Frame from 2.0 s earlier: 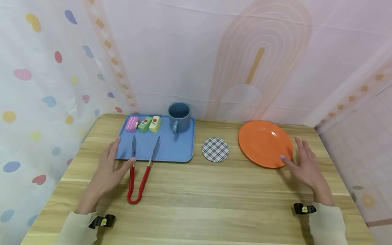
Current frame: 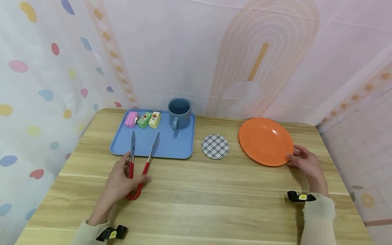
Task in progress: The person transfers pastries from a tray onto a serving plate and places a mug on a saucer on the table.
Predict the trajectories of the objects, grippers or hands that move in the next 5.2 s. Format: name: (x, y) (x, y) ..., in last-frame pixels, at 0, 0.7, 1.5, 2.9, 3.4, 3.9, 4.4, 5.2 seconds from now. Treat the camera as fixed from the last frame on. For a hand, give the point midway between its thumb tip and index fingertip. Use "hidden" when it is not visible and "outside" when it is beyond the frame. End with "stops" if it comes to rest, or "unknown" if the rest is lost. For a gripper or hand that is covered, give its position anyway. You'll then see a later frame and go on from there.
metal tongs with red handles: (140, 163) (140, 163) (137, 159) (133, 152) (128, 146) (122, 142) (118, 138) (116, 138)
left hand: (131, 162) (131, 164) (127, 161) (128, 157) (122, 149) (115, 144) (111, 142) (109, 141)

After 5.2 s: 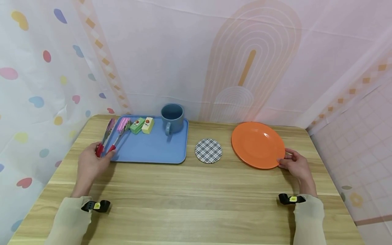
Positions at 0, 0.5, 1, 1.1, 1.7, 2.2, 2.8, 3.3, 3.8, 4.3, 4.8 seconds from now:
metal tongs with red handles: (108, 144) (108, 143) (110, 143) (110, 143) (112, 144) (112, 144) (109, 144) (108, 144) (110, 143) (115, 142) (119, 141)
pink cake slice: (124, 125) (124, 125) (124, 125) (124, 125) (124, 125) (123, 125) (121, 125) (120, 123) (124, 120) (130, 118) (135, 117)
left hand: (101, 147) (101, 147) (101, 147) (101, 147) (103, 148) (103, 148) (101, 148) (100, 147) (102, 146) (108, 145) (112, 145)

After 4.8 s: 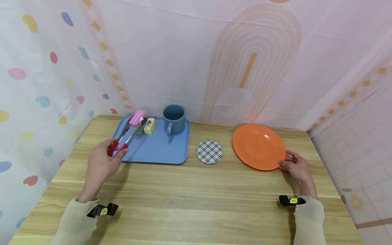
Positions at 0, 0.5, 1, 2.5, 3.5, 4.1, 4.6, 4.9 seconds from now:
metal tongs with red handles: (122, 141) (126, 140) (132, 140) (152, 143) (164, 146) (170, 147) (175, 148) (179, 150)
pink cake slice: (137, 118) (143, 116) (150, 116) (172, 121) (183, 125) (190, 128) (195, 130) (199, 132)
left hand: (115, 145) (118, 142) (124, 143) (144, 147) (155, 148) (162, 150) (166, 152) (170, 153)

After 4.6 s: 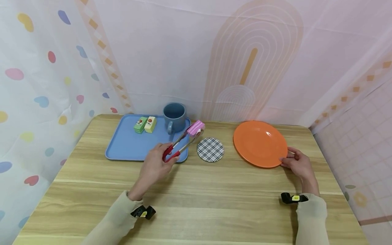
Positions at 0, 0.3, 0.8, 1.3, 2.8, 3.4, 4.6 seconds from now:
metal tongs with red handles: (176, 147) (180, 148) (188, 150) (196, 152) (212, 152) (216, 151) (227, 148)
pink cake slice: (196, 128) (199, 130) (207, 132) (215, 134) (231, 138) (235, 137) (244, 135)
left hand: (167, 151) (171, 152) (178, 153) (186, 155) (202, 155) (206, 153) (216, 151)

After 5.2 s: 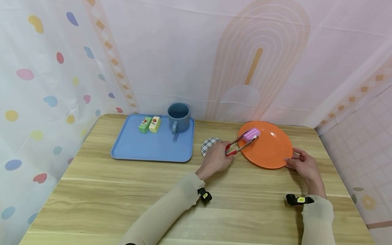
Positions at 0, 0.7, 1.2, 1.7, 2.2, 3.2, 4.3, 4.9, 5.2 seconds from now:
metal tongs with red handles: (234, 148) (236, 147) (237, 146) (238, 145) (239, 144) (240, 145) (242, 146) (239, 144) (239, 143)
left hand: (222, 150) (225, 148) (227, 148) (228, 147) (228, 146) (229, 146) (232, 147) (229, 145) (227, 144)

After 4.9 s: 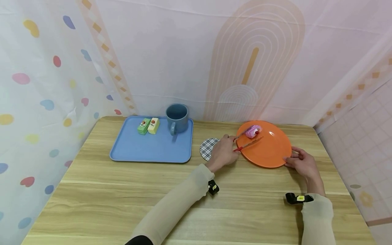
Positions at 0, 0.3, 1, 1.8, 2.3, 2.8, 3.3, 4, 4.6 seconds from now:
metal tongs with red handles: (238, 144) (238, 143) (237, 142) (238, 143) (237, 143) (237, 143) (235, 145) (229, 148) (220, 145)
left hand: (228, 145) (227, 144) (226, 144) (227, 145) (227, 145) (226, 145) (225, 145) (218, 148) (211, 147)

